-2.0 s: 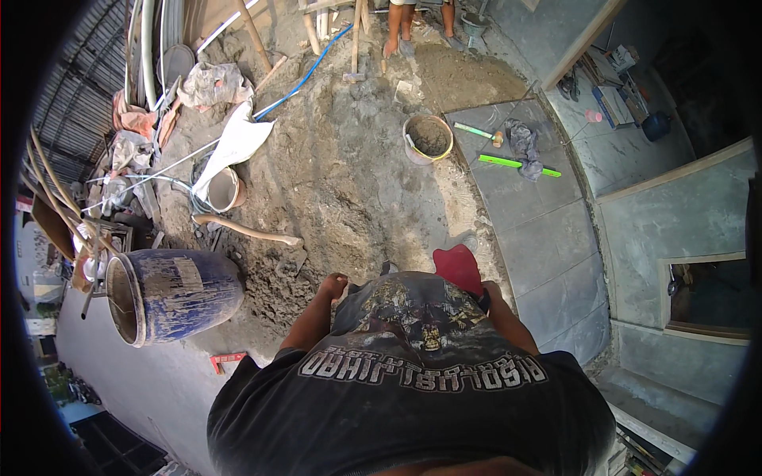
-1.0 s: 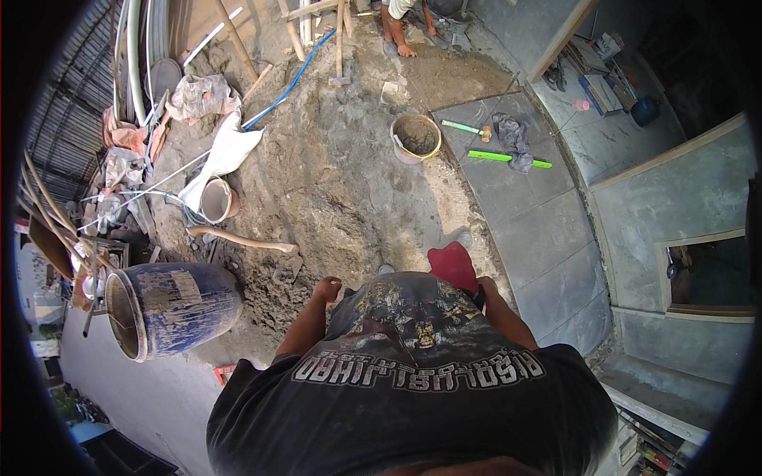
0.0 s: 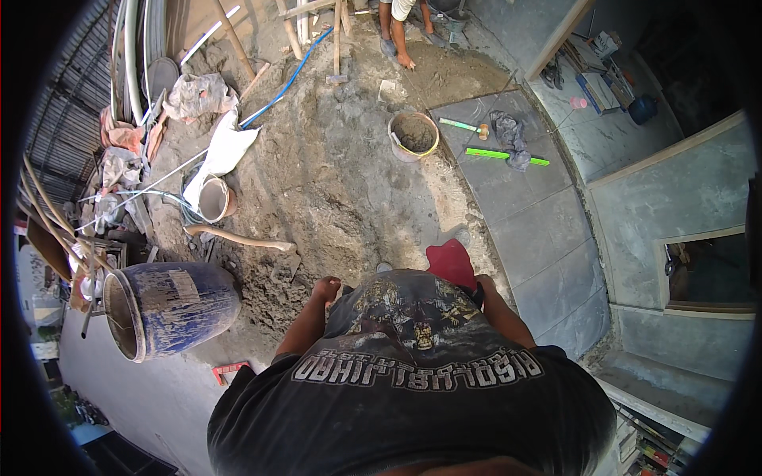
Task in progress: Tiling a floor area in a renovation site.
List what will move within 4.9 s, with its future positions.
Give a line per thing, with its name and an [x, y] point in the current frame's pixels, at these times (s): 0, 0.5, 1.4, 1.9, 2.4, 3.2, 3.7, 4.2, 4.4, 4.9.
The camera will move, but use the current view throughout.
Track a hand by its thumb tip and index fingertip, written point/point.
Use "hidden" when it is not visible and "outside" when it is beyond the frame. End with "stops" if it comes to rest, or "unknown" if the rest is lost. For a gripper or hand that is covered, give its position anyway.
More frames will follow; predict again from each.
left hand: [338, 284]/[338, 283] [337, 287]/[337, 283] [338, 285]/[339, 282] [279, 207]/[276, 201] [215, 197]/[196, 185] [281, 204]/[257, 184] [280, 155]/[265, 140] [275, 151]/[265, 137] [273, 153]/[264, 139] [255, 174]/[251, 157]
right hand: [471, 281]/[472, 282] [469, 282]/[469, 283] [473, 282]/[471, 285] [449, 219]/[446, 219] [426, 146]/[422, 145] [376, 103]/[372, 103] [377, 121]/[374, 121] [400, 147]/[398, 147] [411, 154]/[409, 154] [429, 172]/[427, 171]

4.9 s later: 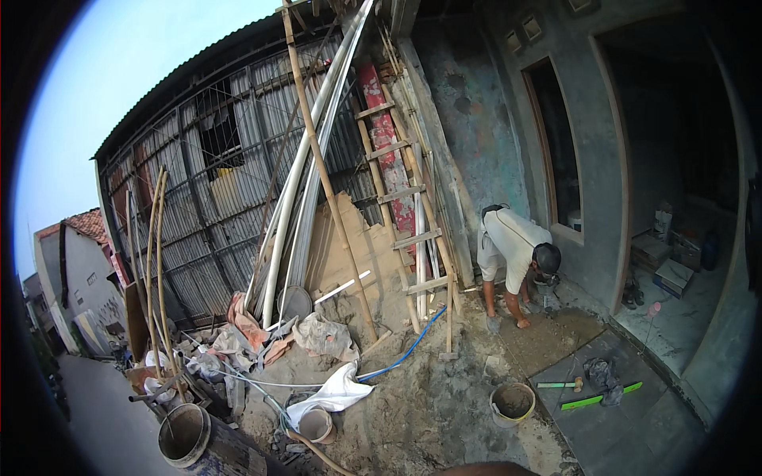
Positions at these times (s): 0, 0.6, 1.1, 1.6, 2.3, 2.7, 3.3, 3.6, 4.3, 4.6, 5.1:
left hand: [385, 413]/[383, 403] [399, 446]/[399, 441] outside outside outside stops
right hand: [518, 429]/[517, 429] [535, 459]/[535, 460] outside outside outside stops

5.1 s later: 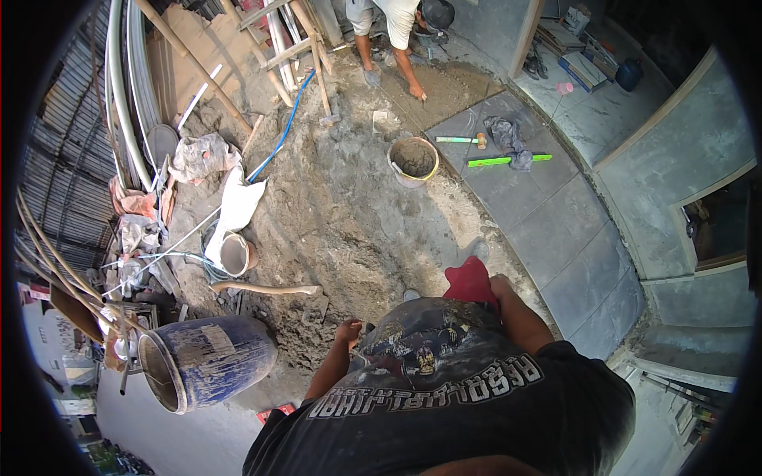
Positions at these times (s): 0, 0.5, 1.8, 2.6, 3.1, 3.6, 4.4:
left hand: [361, 325]/[361, 323] [362, 324]/[362, 322] [363, 322]/[363, 321] [365, 325]/[365, 323] [368, 324]/[366, 321] [369, 325]/[369, 323] [350, 308]/[349, 304]
right hand: [489, 281]/[491, 281] [490, 282]/[492, 283] [492, 280]/[493, 281] [494, 282]/[494, 284] [495, 282]/[495, 285] [496, 281]/[497, 283] [482, 264]/[486, 259]

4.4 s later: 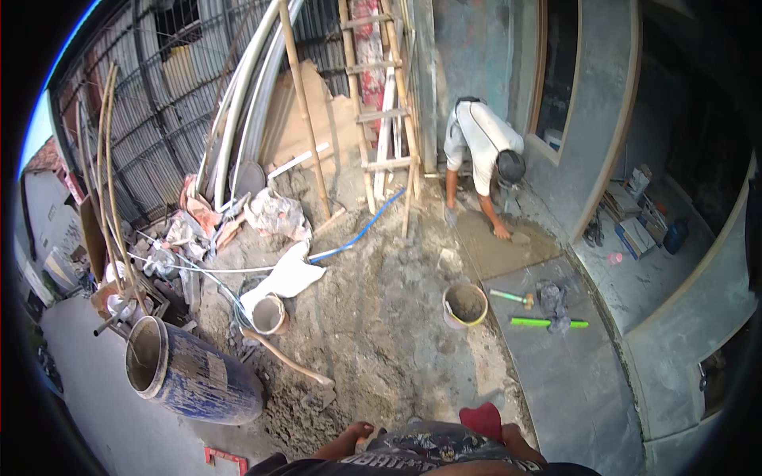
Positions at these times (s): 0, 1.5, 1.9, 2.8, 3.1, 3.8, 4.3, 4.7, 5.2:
left hand: [363, 415]/[362, 413] [359, 431]/[359, 430] [365, 430]/[364, 429] [370, 431]/[369, 430] stops
right hand: [495, 415]/[501, 411] [486, 450]/[491, 448] [493, 444]/[498, 442] [492, 440]/[496, 442] [495, 441]/[499, 441] stops

